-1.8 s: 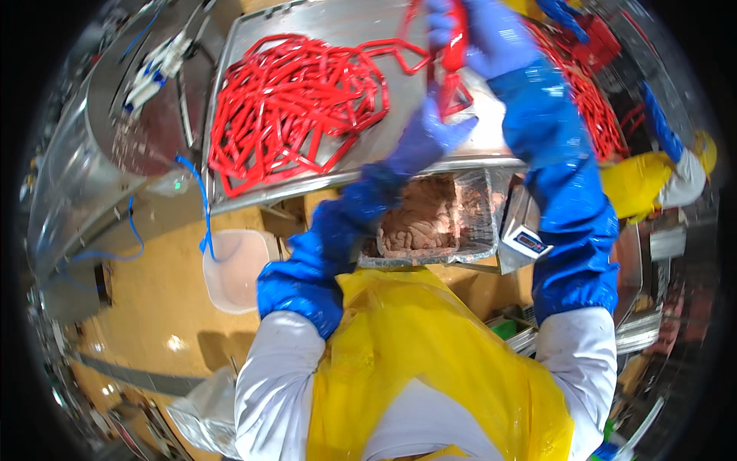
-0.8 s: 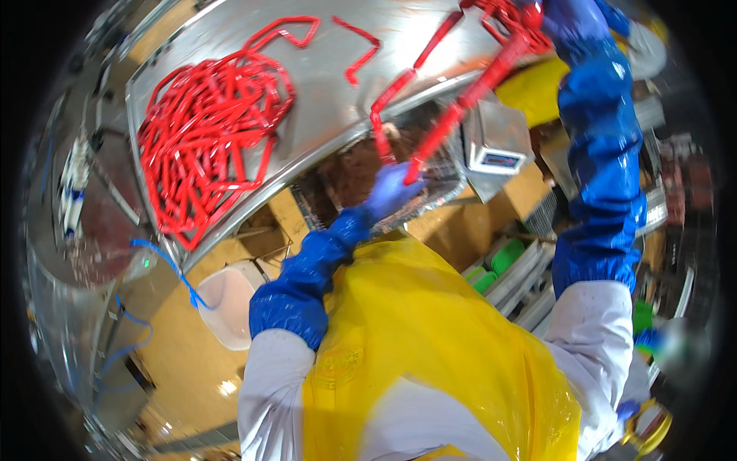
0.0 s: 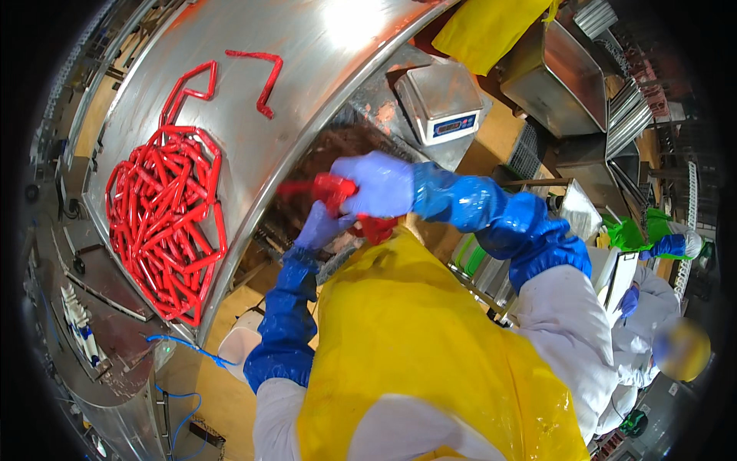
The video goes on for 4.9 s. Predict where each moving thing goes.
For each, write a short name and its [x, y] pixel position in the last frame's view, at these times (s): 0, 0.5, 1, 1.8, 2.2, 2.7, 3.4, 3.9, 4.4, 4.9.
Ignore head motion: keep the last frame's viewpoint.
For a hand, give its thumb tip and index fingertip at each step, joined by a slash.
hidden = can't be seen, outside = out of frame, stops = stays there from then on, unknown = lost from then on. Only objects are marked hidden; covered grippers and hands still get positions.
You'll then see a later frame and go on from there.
short string of red sausages: [340, 198] [438, 92] [445, 90] stops
large tangled pile of red sausage links: [165, 219] [165, 219] [165, 219] [165, 221] [159, 233] [146, 237] [147, 230] [164, 230] [158, 227] [166, 227]
left hand: [360, 217]/[351, 200] [414, 97]/[407, 99] [349, 139]/[333, 130] [176, 237]/[171, 232] [278, 242]/[257, 221] [196, 189]/[195, 181] [194, 188]/[188, 183] [242, 189]/[254, 203] [217, 191]/[221, 191] [249, 195]/[253, 196]
right hand: [350, 200]/[344, 180] [465, 77]/[473, 77] [480, 82]/[486, 80] [324, 231]/[331, 231] [257, 207]/[263, 215] [525, 7]/[531, 28] outside [249, 205]/[258, 213] [229, 184]/[213, 178] [261, 203]/[263, 196]

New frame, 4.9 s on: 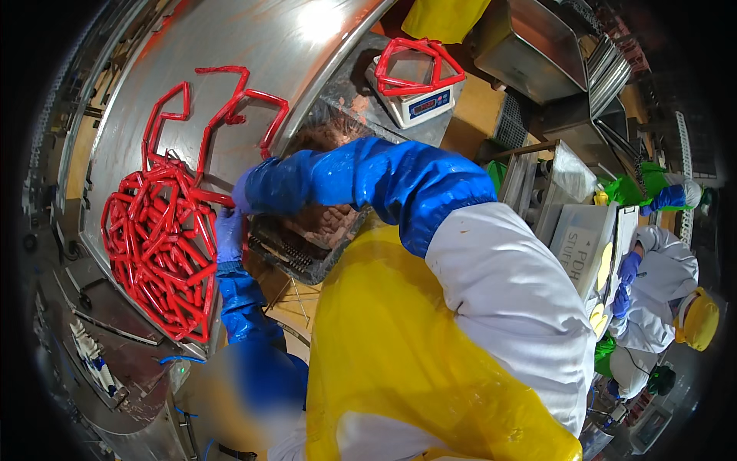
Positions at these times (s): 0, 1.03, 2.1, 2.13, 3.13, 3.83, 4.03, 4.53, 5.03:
large tangled pile of red sausage links: [161, 244] [151, 247] [158, 252] [158, 252] [156, 235] [163, 213] [172, 178] [192, 65] [219, 5]
short piece of red sausage casing: [243, 74] [243, 74] [243, 74] [243, 74] [243, 74] [255, 79] [276, 66] [269, 84] [290, 240]
left hand: [237, 201]/[242, 202] [232, 201]/[237, 204] [226, 216]/[232, 211] [227, 217]/[232, 212] [81, 221]/[81, 213] [147, 222]/[132, 238] [148, 169]/[135, 188] [203, 96]/[191, 94] [193, 358]/[194, 363]
right hand: [249, 207]/[251, 200] [236, 196]/[233, 186] [230, 209]/[229, 206] [231, 209]/[229, 207] [206, 129]/[202, 110] [262, 84]/[264, 88] [281, 76]/[280, 80] [277, 87]/[273, 87] [297, 223]/[308, 229]

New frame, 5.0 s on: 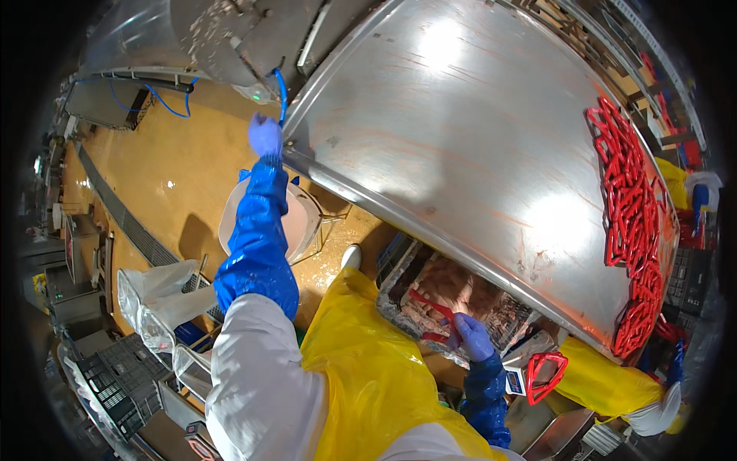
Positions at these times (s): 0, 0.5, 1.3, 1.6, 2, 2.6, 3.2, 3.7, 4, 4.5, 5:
short piece of red sausage casing: [441, 313] [390, 285] [324, 342] [179, 378] [198, 367] hidden hidden hidden hidden hidden hidden
long chain of red sausage links: hidden hidden hidden hidden hidden hidden hidden [420, 70] [420, 70] [420, 70] [374, 52]
left hand: [270, 117]/[262, 115] [284, 123]/[286, 111] [300, 353]/[298, 347] [181, 397]/[178, 392] [204, 378]/[198, 379] [276, 224]/[273, 230] [320, 406]/[345, 394] [329, 283]/[331, 278] [314, 314]/[315, 311] [284, 306]/[284, 298] [258, 112]/[260, 111]
right hand: [456, 321]/[446, 327] [405, 307]/[398, 308] [461, 294]/[460, 287] [456, 267]/[460, 262] [463, 276]/[463, 270] [412, 326]/[418, 324] [400, 415]/[394, 387] [449, 287]/[449, 290] [443, 219]/[454, 210] [424, 120]/[442, 104] [435, 119]/[445, 121]

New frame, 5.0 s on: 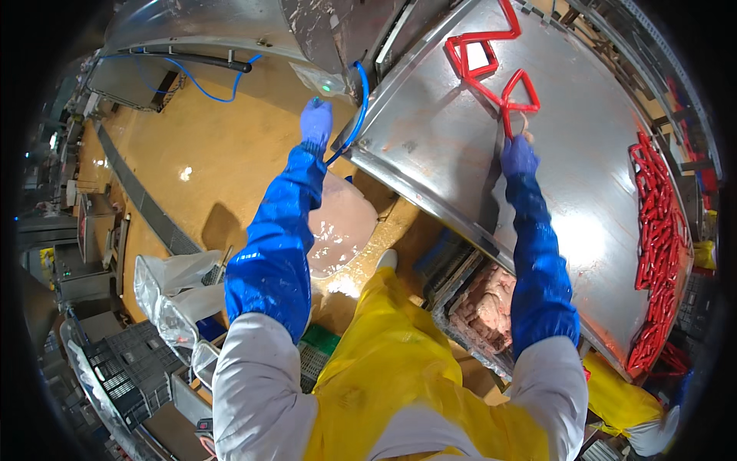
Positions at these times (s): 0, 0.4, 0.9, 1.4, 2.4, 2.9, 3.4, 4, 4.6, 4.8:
long chain of red sausage links: [489, 71] [510, 113] [557, 185] [598, 212] [583, 193] [538, 140] [564, 169] [533, 150] [514, 134] [492, 125]
left hand: [327, 103]/[326, 102] [404, 146]/[410, 143] [494, 307]/[494, 294] [499, 260]/[504, 252] [517, 239]/[521, 221] [535, 202]/[534, 188] [546, 285]/[548, 283] [552, 285]/[545, 277] [552, 284]/[549, 274] [543, 291]/[533, 288]
right hand: [507, 139]/[514, 143] [518, 257]/[506, 256] [508, 277]/[490, 279] [580, 367]/[576, 364] [620, 266]/[609, 266] [564, 321]/[558, 320] [578, 285]/[570, 289] [562, 287]/[572, 266] [553, 290]/[548, 284] [518, 296]/[513, 291]

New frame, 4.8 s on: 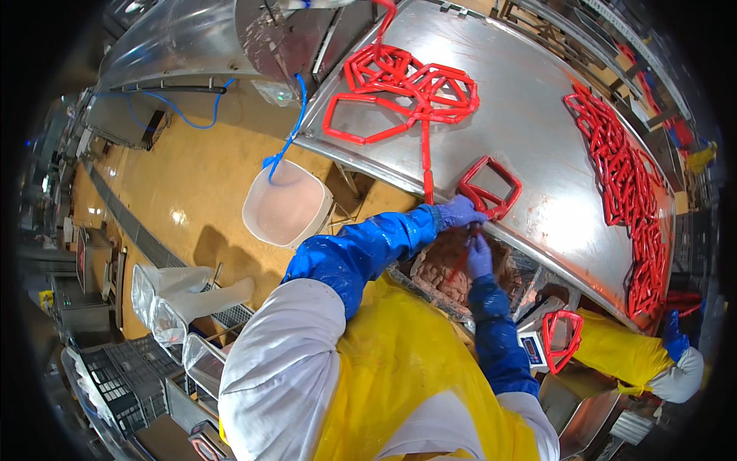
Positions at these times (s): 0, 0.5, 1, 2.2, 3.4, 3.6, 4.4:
long chain of red sausage links: [403, 92] [415, 92] [412, 95] [408, 88] [429, 86] stops
yellow tag in a clear plastic bag: hidden hidden hidden hidden outside outside [536, 406]
left hand: [487, 221]/[479, 223] [476, 195]/[470, 199] [456, 206]/[456, 204] [476, 111]/[472, 96] [308, 228]/[302, 232] [350, 230]/[345, 227] [501, 367]/[532, 368]
right hand: [471, 239]/[466, 237] [470, 208]/[468, 205] [468, 208]/[468, 205] [543, 72]/[522, 78] [394, 266]/[398, 269] [442, 298]/[438, 297] [514, 363]/[510, 358]

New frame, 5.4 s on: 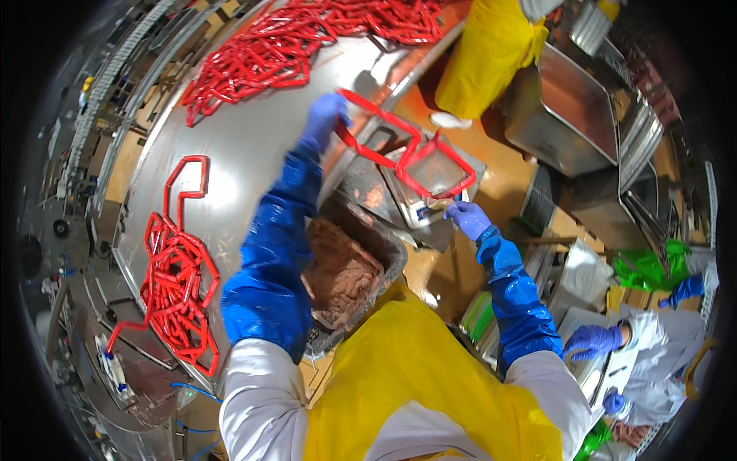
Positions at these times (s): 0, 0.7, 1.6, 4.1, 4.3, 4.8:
short string of red sausages: [405, 150] [267, 157] [272, 173] [319, 82] stops
yellow tag in a clear plastic bag: [439, 206] [311, 167] [284, 197] [306, 58] stops
left hand: [340, 98]/[345, 105] [313, 149]/[318, 156] [290, 182]/[298, 178] [277, 373]/[277, 370] [283, 400]/[282, 401] outside/[304, 454]
right hand: [448, 210]/[447, 218] [306, 158]/[312, 163] [287, 166]/[281, 166] [362, 250]/[369, 260] [361, 299]/[375, 298] [294, 433]/[285, 430]

